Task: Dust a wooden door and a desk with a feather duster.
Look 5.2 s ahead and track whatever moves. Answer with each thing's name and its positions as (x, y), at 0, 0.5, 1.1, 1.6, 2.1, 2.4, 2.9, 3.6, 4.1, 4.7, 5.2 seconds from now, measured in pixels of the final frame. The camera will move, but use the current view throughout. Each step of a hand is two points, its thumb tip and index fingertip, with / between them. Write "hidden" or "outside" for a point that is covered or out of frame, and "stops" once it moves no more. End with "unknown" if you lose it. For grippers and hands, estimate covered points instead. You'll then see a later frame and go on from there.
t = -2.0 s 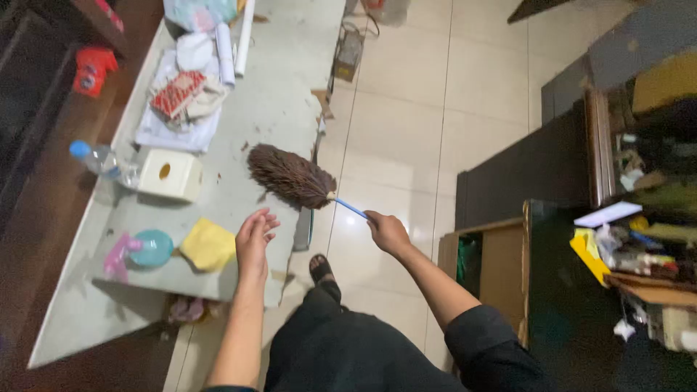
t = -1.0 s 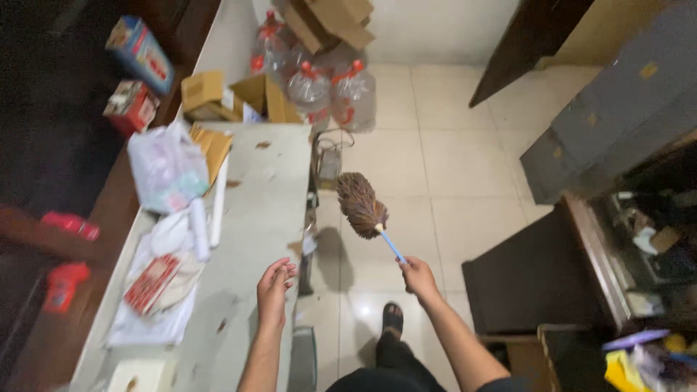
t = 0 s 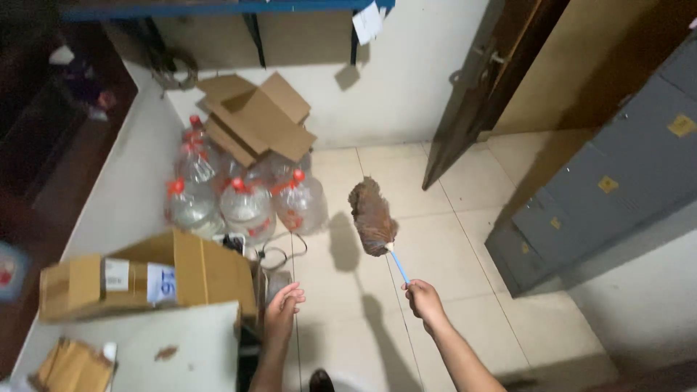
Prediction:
brown feather duster with blue handle: (376, 225) (370, 80) outside outside outside outside outside outside outside outside outside
left hand: (293, 295)/(296, 284) (281, 178)/(284, 173) (319, 99)/(319, 96) (328, 69)/(327, 68) (316, 46)/(314, 45) (317, 44)/(314, 43) (338, 52)/(331, 52) (356, 45)/(348, 44) (354, 33)/(347, 33) stops
right hand: (410, 286)/(403, 290) (400, 146)/(394, 149) (412, 17)/(406, 8) outside outside outside outside outside outside outside outside

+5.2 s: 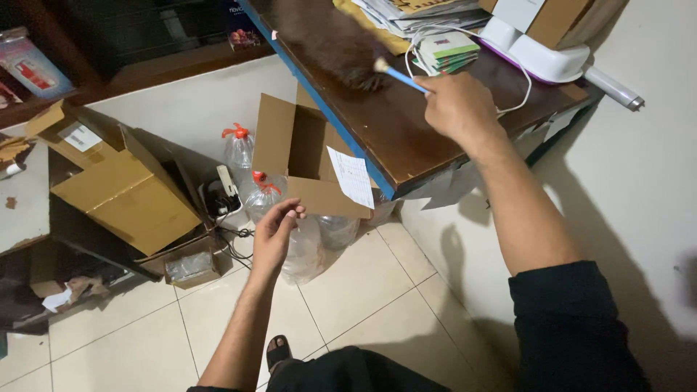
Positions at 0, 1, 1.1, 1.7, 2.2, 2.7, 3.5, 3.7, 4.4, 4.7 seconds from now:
brown feather duster with blue handle: (346, 49) (387, 83) (399, 82) (314, 69) (287, 23) (361, 66) (318, 38) (421, 118) (340, 77) (323, 47)
left hand: (293, 212)/(298, 201) (293, 203)/(298, 192) (293, 203)/(299, 192) (280, 199)/(286, 188) (235, 183)/(241, 171) (229, 158)/(236, 150) (242, 151)/(251, 145) (243, 150)/(251, 145) (242, 150)/(249, 143) (236, 156)/(243, 148)
right hand: (424, 99)/(412, 85) (498, 153)/(479, 138) (495, 144)/(473, 128) (438, 78)/(404, 59) (392, 32)/(370, 13) (462, 115)/(453, 108) (394, 110)/(380, 86) (516, 199)/(512, 185) (436, 152)/(417, 130) (401, 115)/(384, 95)

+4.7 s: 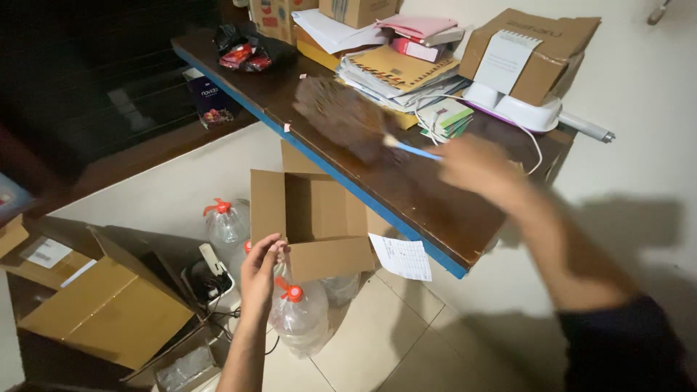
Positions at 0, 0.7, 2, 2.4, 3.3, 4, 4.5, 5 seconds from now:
brown feather duster with blue handle: (354, 122) (345, 125) (332, 117) (344, 120) (310, 119) (359, 153) (348, 150) (276, 134)
left hand: (274, 248)/(278, 236) (249, 230)/(254, 219) (252, 236)/(257, 226) (254, 237)/(259, 227) (259, 245)/(264, 234) (256, 259)/(260, 247) (246, 268)/(250, 255) (246, 274)/(249, 261)
right hand: (453, 172)/(425, 155) (450, 171)/(425, 154) (434, 166)/(410, 144) (446, 160)/(426, 150) (406, 159)/(386, 148) (473, 190)/(454, 176) (467, 169)/(454, 160) (369, 111)/(347, 109)

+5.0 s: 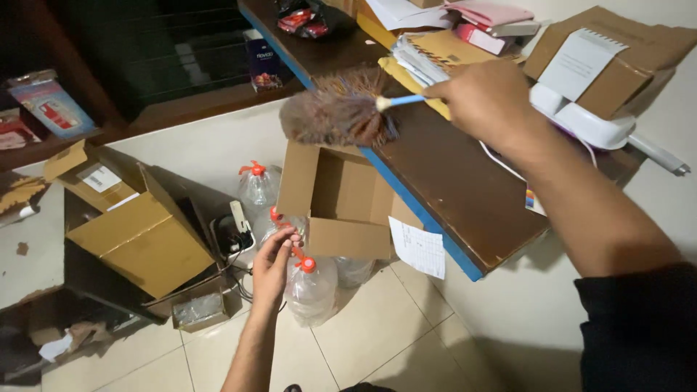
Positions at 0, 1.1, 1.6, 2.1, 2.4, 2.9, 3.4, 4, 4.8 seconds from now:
brown feather duster with blue handle: (348, 109) (380, 113) (396, 107) (218, 237) (74, 369) outside outside (51, 240) outside
left hand: (288, 241)/(293, 229) (298, 237)/(303, 227) (299, 258)/(304, 245) (172, 334)/(176, 317) outside outside outside outside outside
right hand: (452, 101)/(427, 95) (489, 167)/(478, 152) (498, 163)/(484, 148) (335, 252)/(325, 244) (186, 348)/(187, 333) outside/(49, 381) (44, 309)/(52, 301) (44, 309)/(69, 298) outside

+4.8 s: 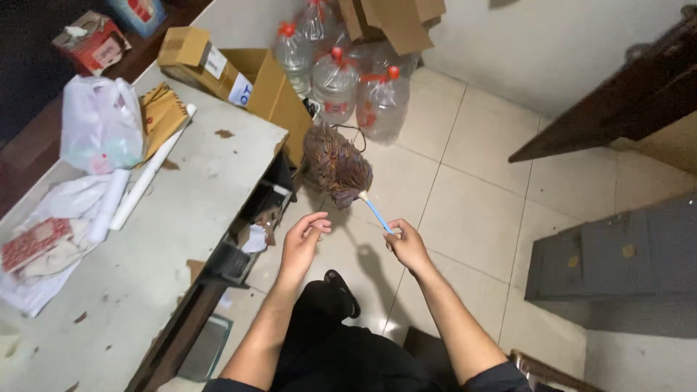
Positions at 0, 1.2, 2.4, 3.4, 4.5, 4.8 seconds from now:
brown feather duster with blue handle: (342, 172) (164, 341) outside outside outside outside
left hand: (320, 228)/(326, 217) (72, 375)/(88, 356) outside outside outside outside
right hand: (385, 234)/(386, 230) (238, 381)/(242, 373) outside outside outside outside

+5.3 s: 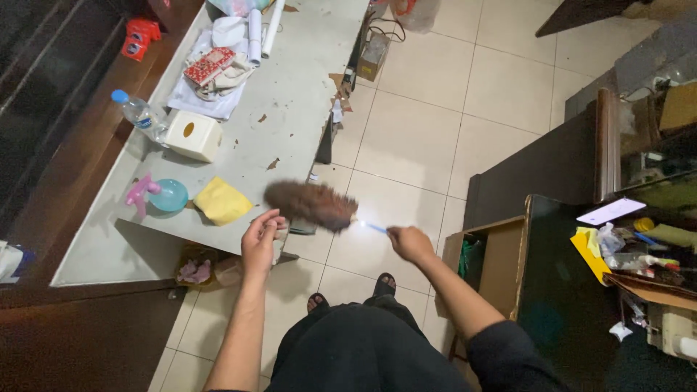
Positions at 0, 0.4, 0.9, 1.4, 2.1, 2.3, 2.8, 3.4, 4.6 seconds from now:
brown feather duster with blue handle: (321, 207) (309, 207) (305, 195) (307, 197) (305, 184) (302, 174) (303, 172) (307, 171) (299, 205)
left hand: (274, 220)/(277, 211) (271, 212)/(275, 204) (272, 202)/(278, 193) (273, 202)/(280, 194) (229, 221)/(235, 212) (212, 229)/(218, 219) (207, 240)/(212, 230) (217, 229)/(224, 220) (255, 211)/(263, 203)
right hand: (387, 235)/(385, 233) (374, 241)/(373, 237) (359, 245)/(358, 239) (352, 252)/(352, 246) (350, 234)/(351, 229) (346, 226)/(347, 224) (347, 225)/(350, 227) (348, 228)/(350, 233) (340, 266)/(343, 262)

